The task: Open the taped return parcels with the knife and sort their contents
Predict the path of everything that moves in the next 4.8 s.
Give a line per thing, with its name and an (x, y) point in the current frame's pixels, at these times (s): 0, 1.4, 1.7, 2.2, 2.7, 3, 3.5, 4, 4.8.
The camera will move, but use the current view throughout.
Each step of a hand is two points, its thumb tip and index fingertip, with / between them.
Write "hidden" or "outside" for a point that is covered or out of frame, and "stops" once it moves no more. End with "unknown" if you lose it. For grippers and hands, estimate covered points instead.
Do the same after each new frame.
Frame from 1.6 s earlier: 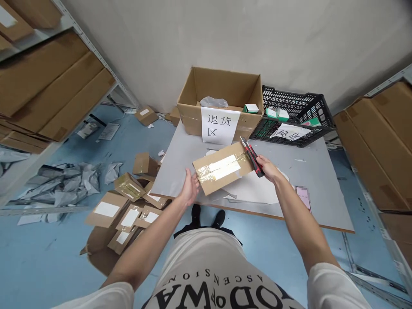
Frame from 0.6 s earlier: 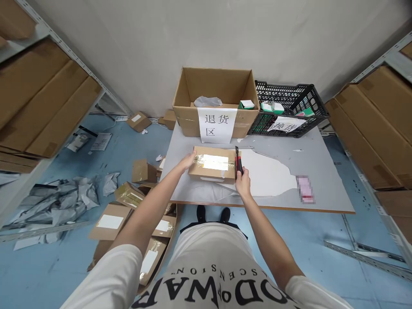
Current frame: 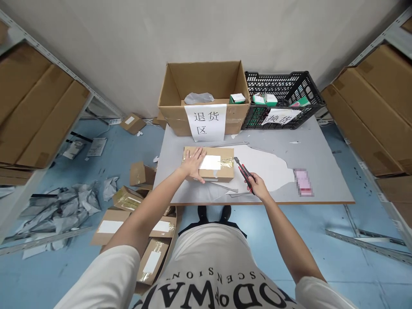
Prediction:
red and black utility knife: (245, 174) (245, 168) (244, 170) (243, 170) (241, 175) (239, 179) (238, 184) (255, 179) (252, 173)
left hand: (205, 181)/(206, 152) (204, 180)/(205, 154) (204, 181)/(205, 154) (204, 181)/(204, 154) (204, 181)/(204, 154) (204, 181)/(204, 154) (204, 183)/(205, 154) (204, 182)/(204, 155) (203, 179)/(197, 163)
right hand: (248, 177)/(246, 176) (248, 172)/(245, 172) (248, 173)/(245, 173) (247, 175)/(244, 175) (247, 179)/(243, 179) (245, 184)/(242, 183) (247, 192)/(244, 192) (263, 186)/(262, 184) (258, 179)/(258, 176)

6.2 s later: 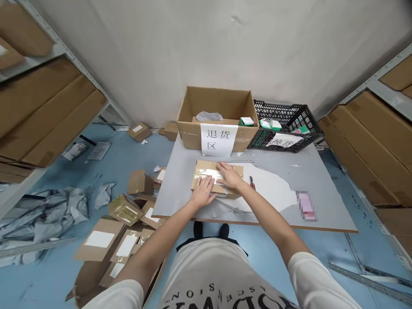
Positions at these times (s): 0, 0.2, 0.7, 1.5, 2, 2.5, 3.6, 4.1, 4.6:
left hand: (216, 194)/(214, 180) (216, 194)/(216, 181) (215, 196)/(215, 181) (213, 199)/(214, 181) (216, 199)/(215, 181) (200, 167)/(209, 157) (193, 181)/(204, 159) (212, 182)/(199, 160) (195, 178)/(201, 167)
right hand: (217, 181)/(217, 165) (216, 180)/(216, 166) (216, 174)/(212, 167) (233, 156)/(236, 154) (236, 157)/(236, 156) (212, 189)/(210, 172) (213, 216)/(209, 202) (220, 186)/(234, 169) (238, 178)/(236, 165)

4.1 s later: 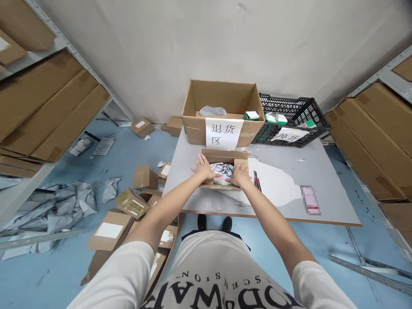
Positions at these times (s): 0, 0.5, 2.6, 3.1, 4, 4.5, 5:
small taped cardboard parcel: (223, 171) (224, 172) (228, 173) (228, 173) (227, 176) (221, 174) (216, 164)
green and white product box: (220, 180) (220, 180) hidden hidden (224, 171) (243, 171) (287, 161)
left hand: (217, 177)/(204, 155) (201, 172)/(206, 162) (211, 191)/(214, 191) (211, 192)/(214, 190) (209, 189)/(211, 190) (205, 185)/(207, 186) (198, 171)/(200, 169)
right hand: (225, 180)/(239, 164) (244, 173)/(241, 160) unknown

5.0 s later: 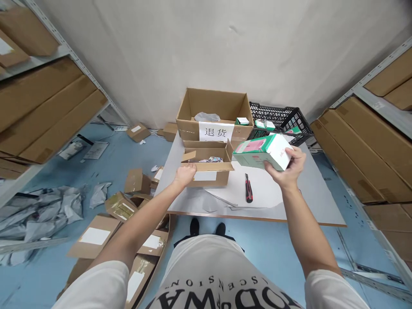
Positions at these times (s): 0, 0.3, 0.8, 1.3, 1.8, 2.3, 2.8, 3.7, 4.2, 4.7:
small taped cardboard parcel: (207, 164) (208, 167) (208, 169) (209, 170) (208, 168) (197, 159) (193, 163) stops
green and white product box: (263, 153) (257, 178) (241, 189) (241, 187) (240, 188) (237, 185) (233, 182) stops
left hand: (190, 170)/(192, 169) (190, 176)/(193, 174) (191, 182)/(196, 175) (203, 186)/(204, 173) (199, 178)/(199, 179) (190, 166)/(190, 168) (187, 173)/(191, 167) (239, 192)/(227, 177) (236, 191)/(229, 178) unknown
right hand: (265, 164)/(285, 152) (258, 185)/(269, 176) (241, 194)/(247, 185) (239, 195)/(246, 185) (240, 194)/(246, 184) (238, 188)/(243, 180) (231, 188)/(237, 178) (240, 188)/(228, 177) (242, 186)/(238, 183) (239, 203)/(236, 193)

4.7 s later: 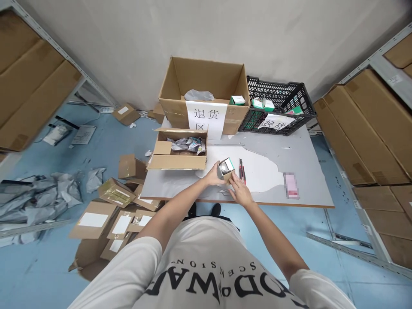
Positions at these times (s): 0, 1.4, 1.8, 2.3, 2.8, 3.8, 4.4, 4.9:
green and white product box: (225, 170) (225, 171) (220, 172) (220, 172) (222, 170) (222, 159) (224, 160) (229, 173)
cream bottle with silver lid: hidden (226, 169) (222, 169) (222, 169) (224, 167) (225, 154) (231, 149) (233, 161)
right hand: (230, 190)/(228, 180) (238, 164)/(238, 163) (226, 173)/(225, 164) (227, 172)/(224, 162) (227, 171)/(226, 162) (229, 156)/(227, 145) (236, 148)/(234, 134) (240, 144)/(238, 135)

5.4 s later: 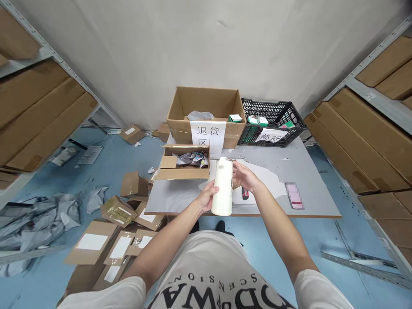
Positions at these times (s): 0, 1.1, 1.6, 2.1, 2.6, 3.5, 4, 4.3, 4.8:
green and white product box: (234, 178) (234, 178) (234, 178) (234, 178) (234, 178) (220, 170) (227, 169) (225, 167) (222, 167)
cream bottle with silver lid: (223, 186) (220, 191) (220, 191) (221, 191) (222, 188) (238, 156) (234, 162) (230, 164) (225, 168)
left hand: (220, 189)/(228, 182) (221, 200)/(219, 189) (213, 197)/(227, 189) (212, 194)/(228, 191) (221, 201)/(220, 191) (229, 178)/(221, 164) (231, 180)/(225, 161) (230, 177)/(224, 162) (228, 177)/(223, 165)
right hand: (235, 162)/(226, 162) (233, 168)/(228, 165) (232, 171)/(225, 167) (231, 171)/(227, 166) (227, 170)/(228, 166) (246, 156)/(254, 143) (239, 166)/(243, 153) (231, 168)/(233, 156) (227, 174)/(227, 168)

